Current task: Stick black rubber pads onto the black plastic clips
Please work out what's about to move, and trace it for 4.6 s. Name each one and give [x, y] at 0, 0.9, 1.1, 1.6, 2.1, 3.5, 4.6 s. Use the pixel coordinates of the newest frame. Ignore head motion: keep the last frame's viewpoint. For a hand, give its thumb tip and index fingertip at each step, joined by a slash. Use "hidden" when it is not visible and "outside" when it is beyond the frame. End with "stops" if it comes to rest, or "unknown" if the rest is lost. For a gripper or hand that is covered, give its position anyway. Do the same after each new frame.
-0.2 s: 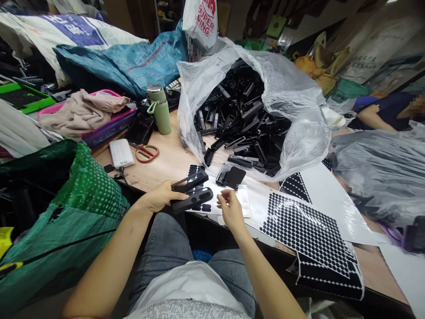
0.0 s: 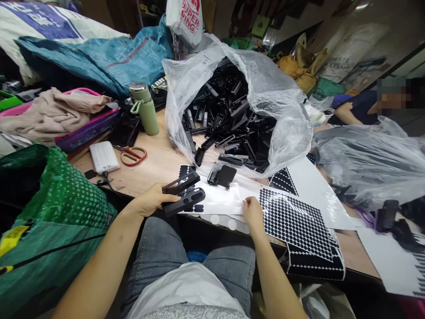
pair of black plastic clips: [183, 192] [202, 201] [202, 200] [197, 197] hidden hidden hidden
black plastic clip: hidden hidden hidden hidden hidden [187, 194] [196, 210]
left hand: [181, 199]/[184, 191] [204, 206]/[206, 197] [203, 206]/[204, 197] [196, 207]/[196, 196] outside [186, 188]/[187, 193] [199, 199]/[194, 210]
right hand: [243, 200]/[243, 201] [215, 205]/[214, 210] [213, 204]/[212, 209] [205, 205]/[209, 204] [199, 205]/[204, 201] [202, 206]/[202, 207] [215, 204]/[217, 210]

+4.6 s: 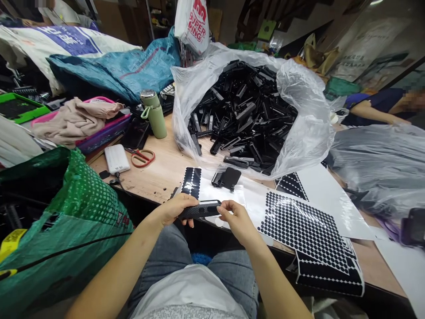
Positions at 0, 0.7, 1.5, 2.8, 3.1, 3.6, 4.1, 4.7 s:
black plastic clip: [200, 210] [206, 211] [218, 214] hidden hidden hidden hidden hidden
white sheet of oblong rubber pads: [211, 192] [211, 192] [211, 192] [211, 192] [211, 192] [211, 193] [186, 182] [192, 186]
white sheet of round rubber pads: [297, 224] [297, 224] [297, 224] [297, 224] [296, 223] [294, 224] [271, 215] [258, 210]
left hand: [203, 200]/[198, 210] [209, 202]/[204, 213] [224, 204]/[221, 215] [133, 184]/[119, 173] [224, 212]/[223, 195] [218, 207]/[223, 203] [172, 197]/[186, 192] [180, 204]/[195, 197]
right hand: [219, 206]/[221, 211] [230, 206]/[231, 205] [239, 211]/[239, 216] [243, 206]/[248, 204] [254, 200]/[255, 195] [254, 223]/[244, 208] [233, 210]/[224, 203] [220, 214]/[214, 208]

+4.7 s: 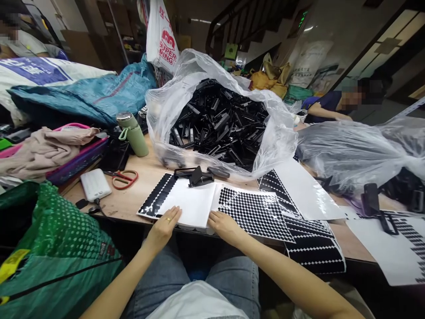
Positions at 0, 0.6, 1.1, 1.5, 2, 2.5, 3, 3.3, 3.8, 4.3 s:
black plastic clip: [185, 173] [185, 173] [185, 173] [185, 173] [185, 173] [185, 173] [185, 173] [185, 173] [187, 168] [181, 182]
black phone stand: [201, 177] [201, 177] [201, 177] [201, 177] [201, 177] [201, 177] [199, 169] [205, 189] [215, 186] [216, 189]
white sheet of oblong rubber pads: [179, 200] [187, 203] [181, 198] [186, 206] [185, 194] [201, 209] [196, 207] [197, 199] stops
left hand: [169, 221]/[183, 210] [180, 221]/[192, 212] [157, 212]/[168, 204] [156, 215]/[171, 203] [180, 223]/[185, 205] [210, 246]/[215, 226] [198, 232]/[207, 223] [199, 222]/[207, 213] [178, 177]/[185, 173] [179, 185]/[180, 188]
right hand: [210, 223]/[204, 218] [224, 226]/[223, 216] [184, 213]/[190, 196] [209, 225]/[201, 211] [184, 224]/[182, 211] [206, 219]/[206, 205] [210, 169]/[208, 168] [216, 177]/[208, 174] [227, 181]/[221, 179] [226, 203]/[225, 205]

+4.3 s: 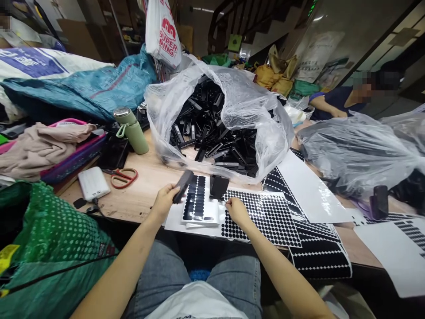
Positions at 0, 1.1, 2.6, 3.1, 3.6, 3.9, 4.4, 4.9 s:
black plastic clip: [183, 186] [192, 209] [186, 222] [188, 226] [190, 228] [146, 216] hidden hidden
left hand: [180, 187]/[181, 189] [189, 203]/[192, 208] [193, 208]/[196, 214] [197, 210]/[199, 218] [197, 212]/[198, 220] [146, 210]/[150, 218] [150, 168]/[151, 162] [201, 165]/[195, 161]
right hand: [229, 204]/[228, 207] [210, 218]/[212, 216] [197, 215]/[198, 221] [200, 217]/[201, 223] [199, 219]/[199, 225] [189, 220]/[203, 208] [201, 222]/[205, 216] [205, 216]/[205, 215]

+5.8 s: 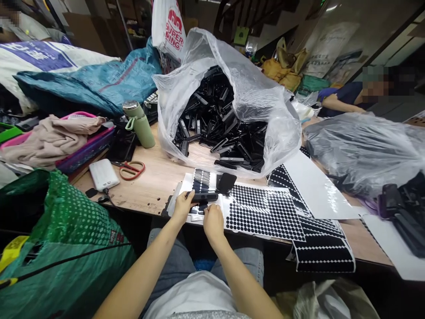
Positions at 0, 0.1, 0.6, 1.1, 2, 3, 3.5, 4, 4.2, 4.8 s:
black plastic clip: [203, 197] [203, 197] [205, 200] [209, 206] [209, 206] [207, 206] [186, 195] hidden hidden hidden
left hand: [196, 189]/[195, 193] [196, 190]/[195, 194] [196, 191]/[197, 194] [201, 196]/[201, 198] [200, 197]/[201, 200] [204, 197]/[205, 199] [175, 195]/[173, 193] [159, 139]/[156, 130] unknown
right hand: [208, 209]/[206, 209] [208, 209]/[207, 208] [223, 199]/[225, 204] [225, 203]/[228, 209] [230, 203]/[231, 203] [218, 202]/[217, 207] [216, 199]/[223, 197] [221, 201]/[224, 201] [230, 203]/[232, 205] [209, 200]/[210, 200]

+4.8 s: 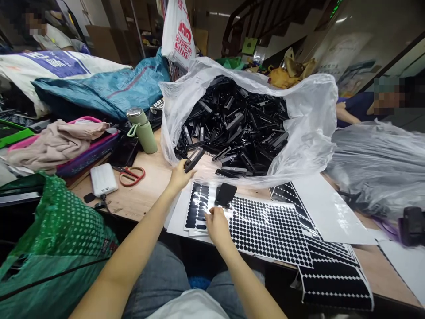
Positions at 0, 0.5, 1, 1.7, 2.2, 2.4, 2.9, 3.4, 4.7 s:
black plastic clip: [194, 159] [201, 203] [202, 215] [206, 226] [207, 226] [207, 227] [204, 222] [206, 223] hidden
left hand: [197, 172]/[191, 163] [201, 209]/[199, 197] [197, 219]/[201, 205] [202, 230]/[207, 215] [203, 231]/[208, 214] [204, 232]/[208, 215] [201, 225]/[204, 213] [204, 228]/[206, 213] [107, 174]/[91, 162]
right hand: [208, 214]/[209, 214] [207, 223]/[209, 220] [223, 214]/[224, 217] [225, 223]/[228, 229] [227, 223]/[228, 228] [227, 223]/[228, 230] [234, 226]/[233, 226] [234, 222]/[234, 226] [208, 222]/[213, 219]

